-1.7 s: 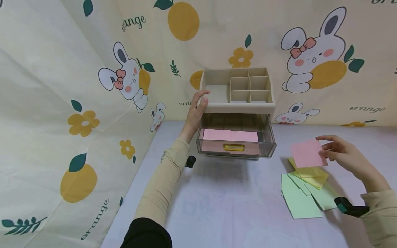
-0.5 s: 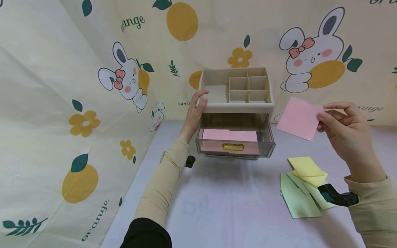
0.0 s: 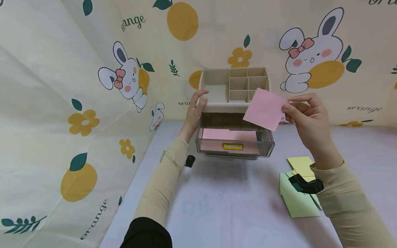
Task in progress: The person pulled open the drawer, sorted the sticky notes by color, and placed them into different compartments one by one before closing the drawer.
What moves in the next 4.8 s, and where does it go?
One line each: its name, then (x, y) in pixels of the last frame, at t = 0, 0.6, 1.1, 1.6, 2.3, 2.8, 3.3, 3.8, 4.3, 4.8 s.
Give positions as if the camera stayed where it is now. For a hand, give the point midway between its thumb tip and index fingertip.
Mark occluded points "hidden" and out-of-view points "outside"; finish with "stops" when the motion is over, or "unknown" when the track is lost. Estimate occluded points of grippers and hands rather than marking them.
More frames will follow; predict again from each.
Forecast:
pink sticky note pad: (265, 110) (244, 128) (244, 131) (244, 133) stops
right hand: (292, 103) (263, 120) (259, 122) (258, 127) (258, 128) (264, 118) (273, 126) (254, 144) (242, 150) (240, 147)

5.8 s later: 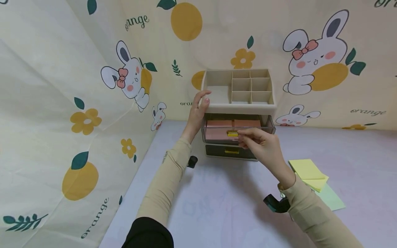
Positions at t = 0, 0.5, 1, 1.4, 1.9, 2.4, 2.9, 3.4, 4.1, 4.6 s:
clear drawer with yellow handle: (238, 130) (236, 130) (237, 125) (237, 123) stops
clear drawer with yellow handle: hidden hidden (234, 138) (234, 138) (234, 138) (234, 138) (234, 138) (234, 138) (235, 141) (234, 147)
right hand: (243, 136) (240, 138) (241, 129) (241, 126) (240, 121) (240, 121) (243, 132) (242, 138) (241, 144) (242, 156)

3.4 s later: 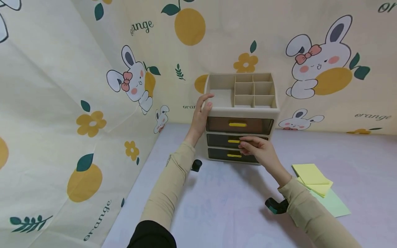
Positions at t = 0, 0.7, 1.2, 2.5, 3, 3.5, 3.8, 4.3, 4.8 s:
clear drawer with yellow handle: (237, 141) (237, 144) (237, 150) (236, 158) stops
right hand: (244, 141) (244, 147) (245, 159) (249, 168) (280, 153) (313, 154) (319, 160) (320, 170) (318, 170)

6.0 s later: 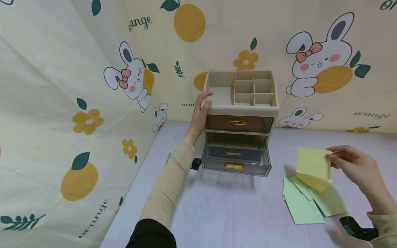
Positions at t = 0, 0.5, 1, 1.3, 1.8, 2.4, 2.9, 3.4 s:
yellow sticky note pad: (313, 164) (304, 148) (263, 137) (237, 141) (222, 151) (220, 154) stops
right hand: (329, 153) (324, 139) (283, 131) (255, 135) (235, 145) (234, 148) (234, 145) (270, 134)

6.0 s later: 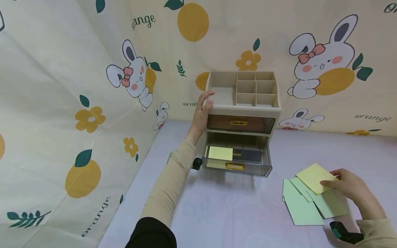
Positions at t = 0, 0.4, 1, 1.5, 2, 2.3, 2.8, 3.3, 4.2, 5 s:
yellow sticky note pad: (316, 178) (318, 172) (316, 151) (293, 139) (259, 142) (252, 148) (249, 154) (248, 156) stops
right hand: (329, 177) (331, 165) (336, 149) (314, 136) (275, 136) (265, 142) (260, 149) (257, 151) (262, 151) (250, 168)

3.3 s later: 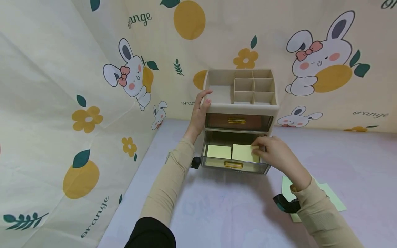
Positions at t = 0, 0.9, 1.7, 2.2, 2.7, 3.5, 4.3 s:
clear drawer with yellow handle: (235, 156) (235, 156) (235, 157) (235, 156) (235, 149) (236, 138) (236, 138)
right hand: (256, 149) (260, 149) (249, 166) (245, 168) (244, 159) (243, 138) (243, 146)

